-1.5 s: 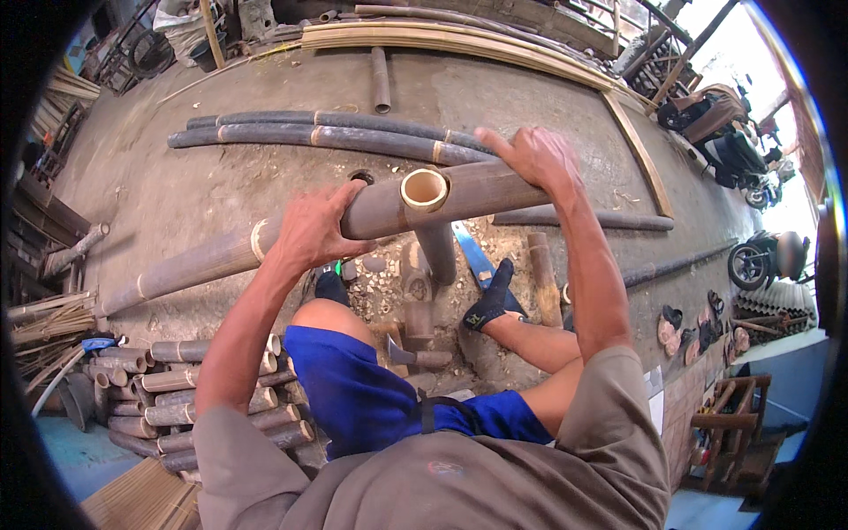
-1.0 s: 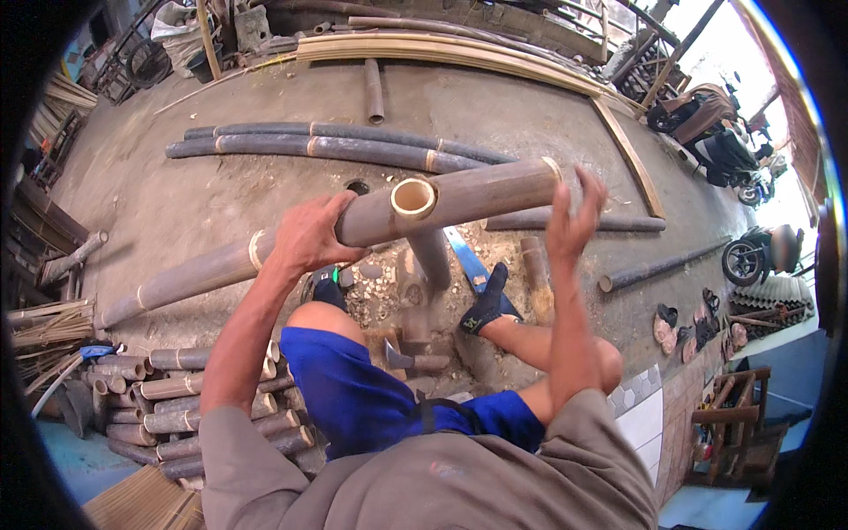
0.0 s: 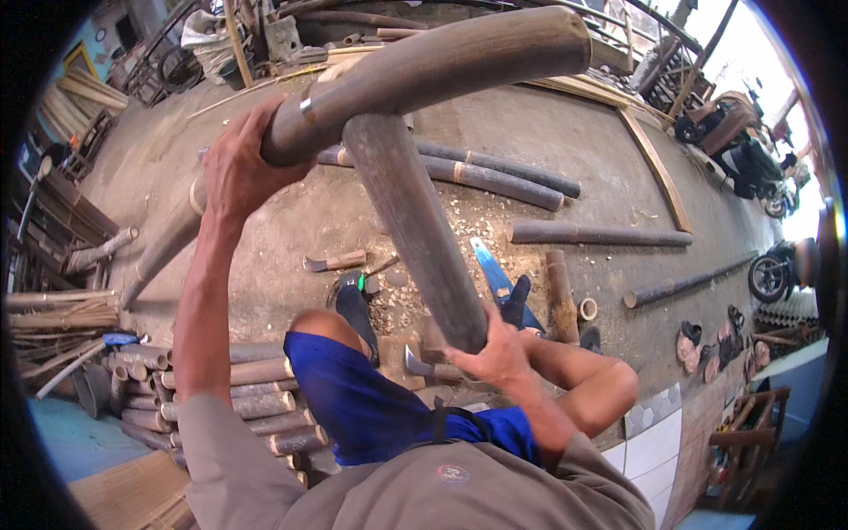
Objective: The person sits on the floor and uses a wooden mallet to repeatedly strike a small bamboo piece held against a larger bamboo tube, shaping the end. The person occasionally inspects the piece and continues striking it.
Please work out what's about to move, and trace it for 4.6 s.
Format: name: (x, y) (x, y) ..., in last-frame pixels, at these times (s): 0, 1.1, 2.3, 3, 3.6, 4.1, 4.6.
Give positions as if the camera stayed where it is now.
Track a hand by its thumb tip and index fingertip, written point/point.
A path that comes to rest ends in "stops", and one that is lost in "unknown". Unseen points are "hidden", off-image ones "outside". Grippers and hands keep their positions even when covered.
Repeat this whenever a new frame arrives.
long bamboo pole with hole: (292, 132) (341, 289) (336, 279) (357, 272) (360, 266) (341, 198) (310, 158)
short dark bamboo tube: (417, 232) (466, 248) (456, 187) (476, 308) (474, 343) (462, 295) (446, 238)
left hand: (311, 155)/(291, 95) (400, 302)/(406, 266) (445, 251)/(440, 217) (449, 312)/(470, 271) (403, 286)/(396, 258) (377, 212)/(368, 173) (349, 161)/(332, 114)
right hand: (454, 346)/(486, 298) (464, 257)/(491, 233) (415, 196)/(470, 136) (495, 382)/(506, 358) (491, 447)/(514, 407) (479, 416)/(508, 374) (461, 353)/(490, 319)

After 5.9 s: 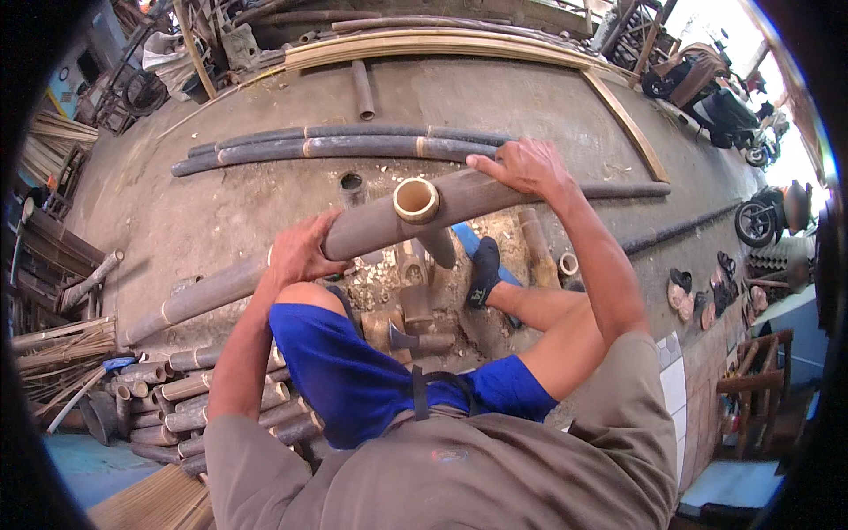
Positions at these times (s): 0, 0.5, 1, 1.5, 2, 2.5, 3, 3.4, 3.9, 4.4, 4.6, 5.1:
long bamboo pole with hole: (318, 245) (325, 234) (329, 244) (331, 251) (335, 239) (336, 250) (340, 255) (337, 252) (324, 244) (338, 256) (337, 243) (337, 251)
short dark bamboo tube: (432, 236) (433, 240) (429, 252) (422, 256) (422, 236) (421, 248) (424, 258) (428, 258) (413, 239) (427, 258) (414, 245) (421, 255)
left hand: (344, 268)/(338, 212) (352, 263)/(347, 214) (347, 278)/(344, 229) (341, 288)/(341, 235) (334, 284)/(334, 231) (346, 288)/(348, 235) (356, 289)/(359, 239) (361, 291)/(364, 243) (350, 283)/(352, 233) (367, 286)/(370, 240) (352, 281)/(354, 230) (360, 287)/(362, 238)
right hand: (469, 160)/(512, 172) (473, 161)/(517, 176) (470, 182)/(514, 193) (472, 187)/(516, 202) (468, 192)/(515, 204) (465, 198)/(508, 211) (466, 215)/(507, 225) (469, 217)/(507, 229) (449, 203)/(497, 214) (450, 222)/(490, 231) (445, 207)/(490, 221) (447, 218)/(493, 230)

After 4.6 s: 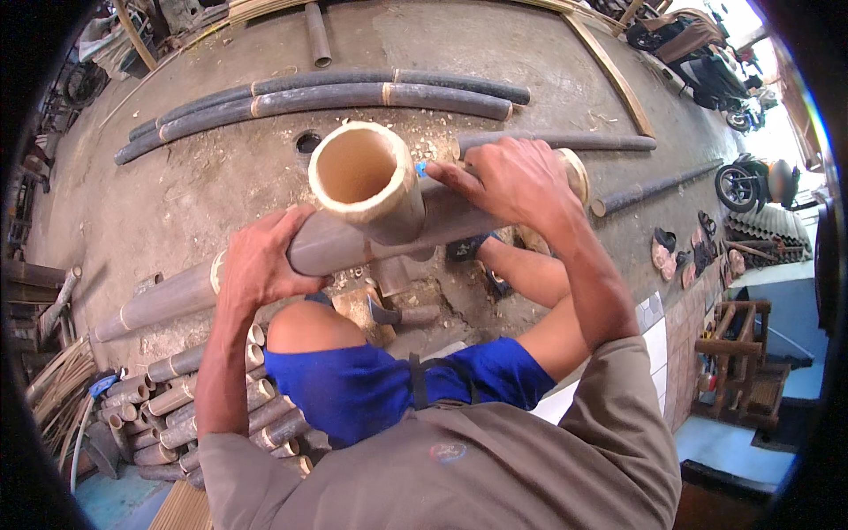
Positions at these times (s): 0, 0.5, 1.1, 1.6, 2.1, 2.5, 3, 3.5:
long bamboo pole with hole: (298, 248) (301, 254) (292, 226) (294, 240) (283, 263) (279, 264) (269, 265) (269, 267)
short dark bamboo tube: (395, 225) (402, 235) (404, 207) (405, 249) (381, 273) stops
left hand: (323, 275)/(318, 211) (332, 278)/(329, 217) (328, 248)/(326, 194) (336, 255)/(328, 216) (320, 276)/(311, 241) (309, 283)/(293, 245) (292, 284)/(281, 252) (292, 298)/(270, 285)
right hand: (432, 177)/(485, 190) (434, 189)/(488, 199) (438, 231)/(467, 194) (403, 319)/(425, 295) (383, 334)/(398, 311) (395, 335)/(401, 319) (401, 344)/(400, 327) (400, 332)/(401, 321)

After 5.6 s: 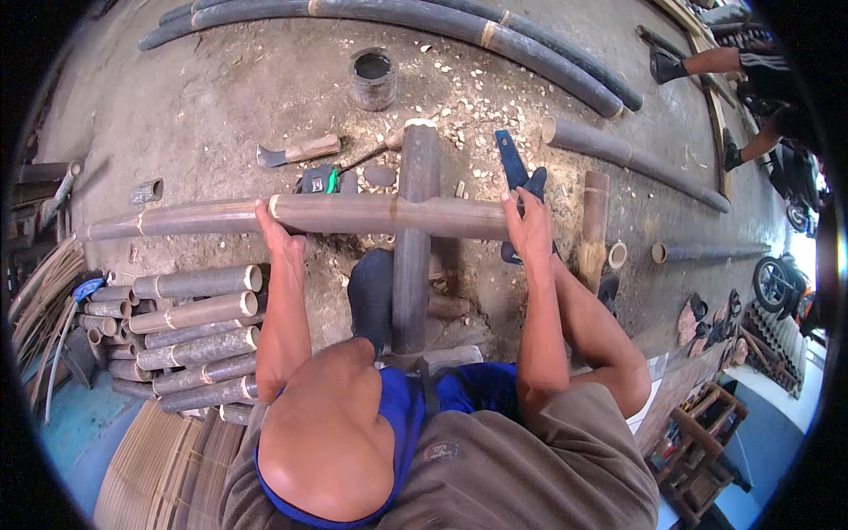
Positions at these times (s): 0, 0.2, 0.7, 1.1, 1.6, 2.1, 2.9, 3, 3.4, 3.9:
long bamboo pole with hole: (292, 212) (293, 205) (296, 205) (299, 204) (293, 205) (305, 204) (313, 202) (300, 204) (295, 208) (304, 206)
short dark bamboo tube: (413, 238) (411, 234) (412, 233) (414, 234) (410, 235) (410, 232) (397, 230) (389, 232) (394, 238) (396, 234)
hand saw with blue blade: (514, 172) (514, 172) (514, 172) (514, 172) (514, 172) (514, 172) (514, 172) (514, 172) (514, 172) (592, 215)
right hand: (505, 190)/(515, 184) (510, 199)/(513, 193) (516, 198)/(516, 194) (520, 198)/(519, 195) (519, 198)/(517, 194) (515, 198)/(515, 193) (566, 268)/(571, 266) (570, 288)/(573, 283) (579, 307)/(588, 301) (584, 296)/(594, 292)

